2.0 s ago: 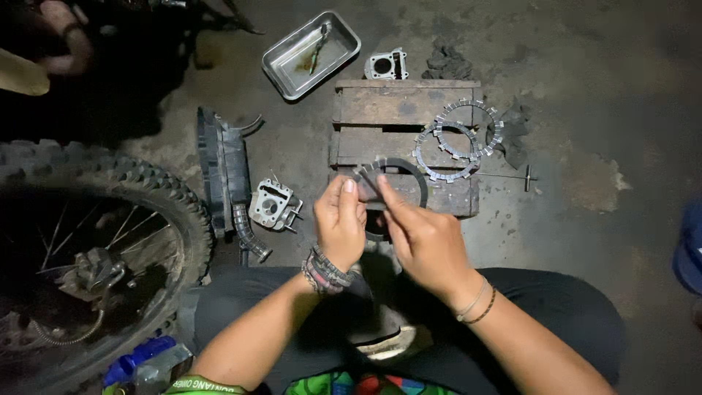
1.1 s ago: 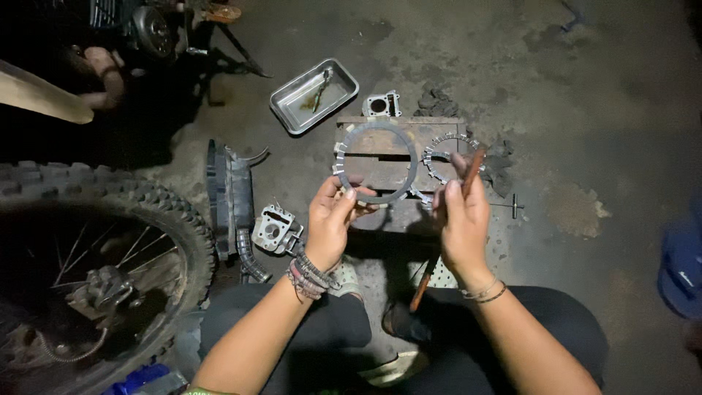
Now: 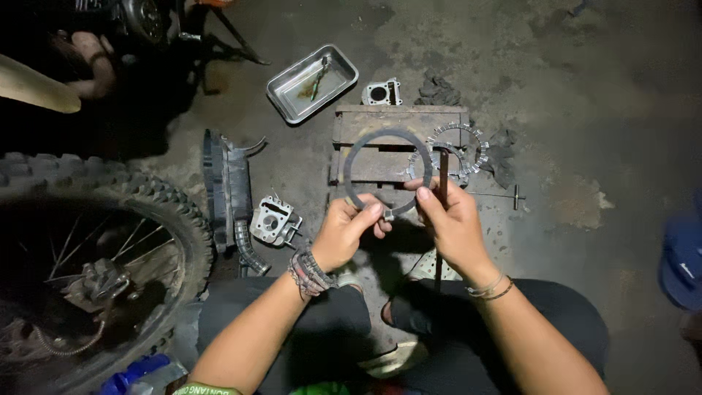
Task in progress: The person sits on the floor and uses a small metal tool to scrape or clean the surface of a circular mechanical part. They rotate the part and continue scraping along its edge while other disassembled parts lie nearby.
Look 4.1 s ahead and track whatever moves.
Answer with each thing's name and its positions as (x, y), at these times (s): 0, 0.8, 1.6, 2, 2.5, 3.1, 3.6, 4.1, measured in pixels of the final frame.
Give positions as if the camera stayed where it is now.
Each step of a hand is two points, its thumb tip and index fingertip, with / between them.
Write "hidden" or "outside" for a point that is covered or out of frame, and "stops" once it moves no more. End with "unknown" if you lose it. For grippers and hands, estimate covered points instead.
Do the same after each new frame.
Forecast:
dark clutch friction plate ring: (388, 172) (355, 159) (352, 162) (352, 163) (321, 145) (360, 165) (349, 159) (302, 139)
thin rusty hacksaw blade: (441, 217) (404, 209) (394, 205) stops
left hand: (381, 203)/(386, 218) (361, 191)/(372, 207) (360, 193)/(372, 210) (360, 192)/(372, 208) (333, 178)/(349, 191) (367, 197)/(377, 213) (357, 189)/(366, 197) (316, 171)/(333, 183)
right hand: (421, 190)/(409, 185) (400, 207)/(381, 212) (399, 207)/(396, 229) (399, 204)/(398, 230) (401, 205)/(382, 206) (402, 207)/(387, 214) (395, 203)/(400, 229) (392, 206)/(396, 228)

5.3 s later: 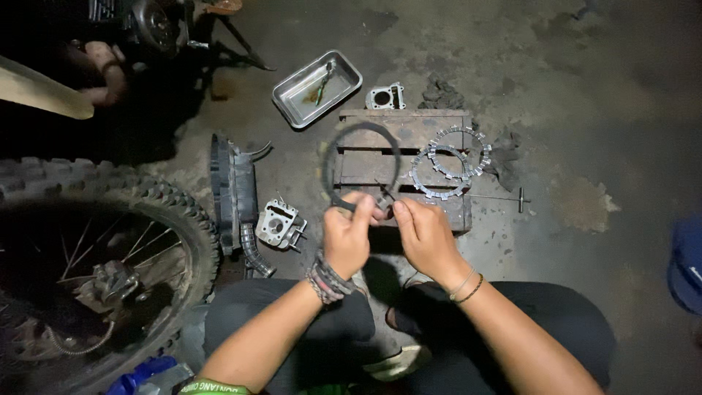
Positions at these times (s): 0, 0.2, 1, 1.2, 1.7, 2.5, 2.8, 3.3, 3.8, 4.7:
dark clutch friction plate ring: (361, 167) (334, 158) (347, 159) (351, 162) (337, 161) (339, 156) (357, 167) (366, 169) (318, 149) (341, 159)
left hand: (368, 196)/(379, 210) (342, 188)/(355, 200) (356, 191)/(368, 204) (359, 194)/(372, 205) (347, 191)/(361, 204) (346, 188)/(358, 202) (364, 197)/(376, 213) (369, 197)/(377, 214) (330, 181)/(345, 194) (350, 190)/(362, 203)
right hand: (399, 202)/(403, 226) (394, 207)/(401, 232) (396, 208)/(400, 228) (393, 207)/(399, 222) (387, 204)/(396, 220) (393, 202)/(376, 223) (391, 199)/(381, 226) (398, 201)/(396, 225) (390, 202)/(390, 230) (395, 205)/(398, 231)

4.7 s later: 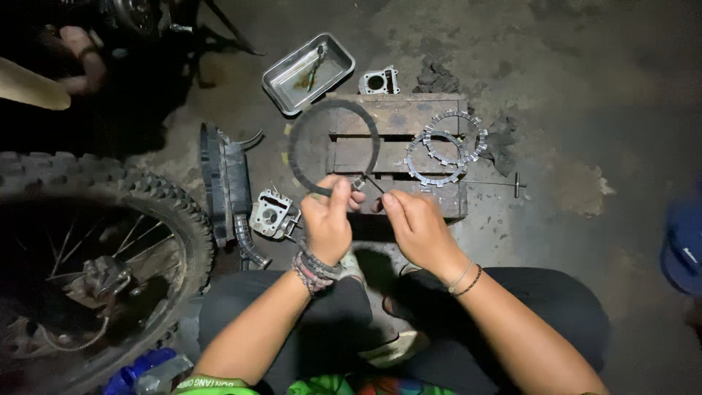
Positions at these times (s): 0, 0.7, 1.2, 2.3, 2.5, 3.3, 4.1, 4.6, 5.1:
dark clutch friction plate ring: (333, 147) (324, 141) (338, 150) (323, 141) (335, 148) (303, 130) (361, 161) (319, 139) (334, 142)
left hand: (344, 180)/(356, 193) (337, 174)/(352, 188) (350, 186)/(360, 195) (336, 175)/(351, 191) (347, 182)/(358, 197) (318, 163)/(335, 177) (369, 192)/(378, 206) (330, 170)/(346, 185) (342, 173)/(355, 193)
right hand: (390, 195)/(394, 221) (387, 192)/(389, 217) (390, 196)/(388, 207) (390, 194)/(393, 219) (391, 194)/(395, 218) (392, 198)/(399, 222) (392, 190)/(394, 216) stops

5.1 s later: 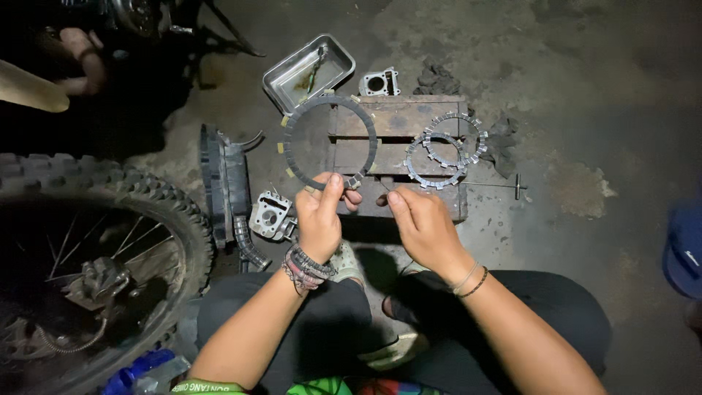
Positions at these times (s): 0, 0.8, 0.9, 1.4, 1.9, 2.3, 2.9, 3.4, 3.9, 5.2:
dark clutch friction plate ring: (330, 144) (355, 157) (309, 138) (330, 143) (334, 148) (355, 157) (326, 143) (351, 159) (298, 140) (334, 149)
left hand: (338, 175)/(352, 195) (360, 189)/(366, 199) (321, 170)/(338, 178) (339, 178)/(353, 194) (343, 181)/(357, 195) (360, 189)/(370, 201) (337, 177)/(350, 191) (358, 192)/(370, 202) (316, 172)/(333, 186) (343, 183)/(356, 197)

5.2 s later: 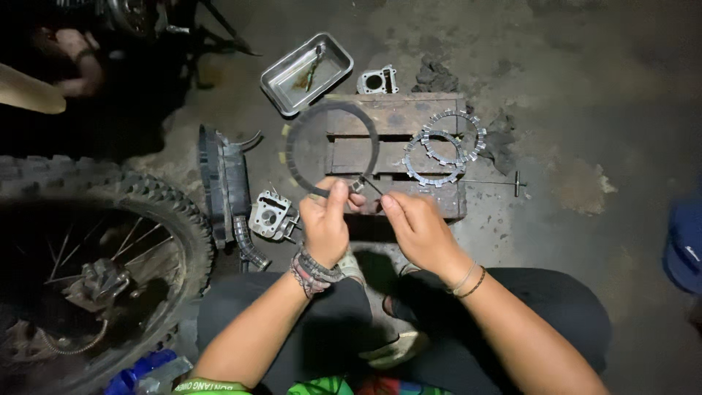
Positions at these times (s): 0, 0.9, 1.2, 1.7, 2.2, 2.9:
dark clutch friction plate ring: (332, 148) (297, 130) (325, 139) (335, 144) (346, 147) (342, 135)
left hand: (341, 182)/(355, 196) (311, 160)/(327, 175) (336, 170)/(350, 185) (342, 175)/(356, 192) (352, 177)/(361, 194) (347, 165)/(356, 182)

